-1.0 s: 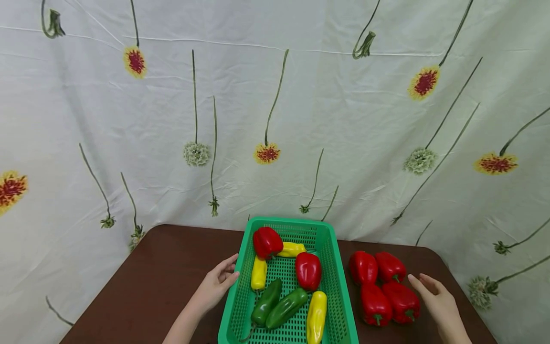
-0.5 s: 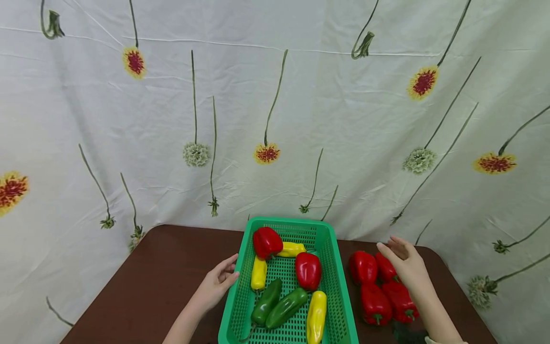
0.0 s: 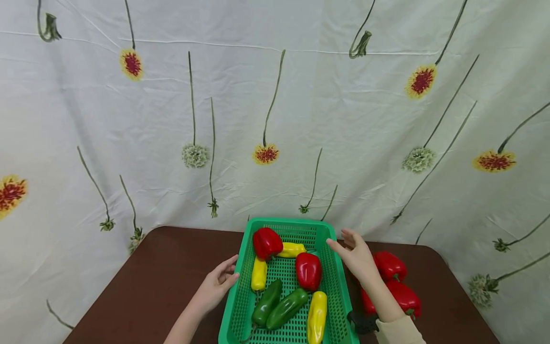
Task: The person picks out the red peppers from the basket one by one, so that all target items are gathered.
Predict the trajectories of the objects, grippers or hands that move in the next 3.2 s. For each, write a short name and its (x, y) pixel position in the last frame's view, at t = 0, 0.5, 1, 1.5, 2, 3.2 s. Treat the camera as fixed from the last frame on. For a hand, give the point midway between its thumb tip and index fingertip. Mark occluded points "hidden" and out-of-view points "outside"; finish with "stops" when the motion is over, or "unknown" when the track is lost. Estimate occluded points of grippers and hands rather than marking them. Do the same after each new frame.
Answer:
red bell pepper: (308, 271) (308, 271) (305, 270) (306, 268) (306, 267) (358, 272)
right hand: (325, 234) (296, 243) (292, 254) (294, 262) (295, 262) (356, 266)

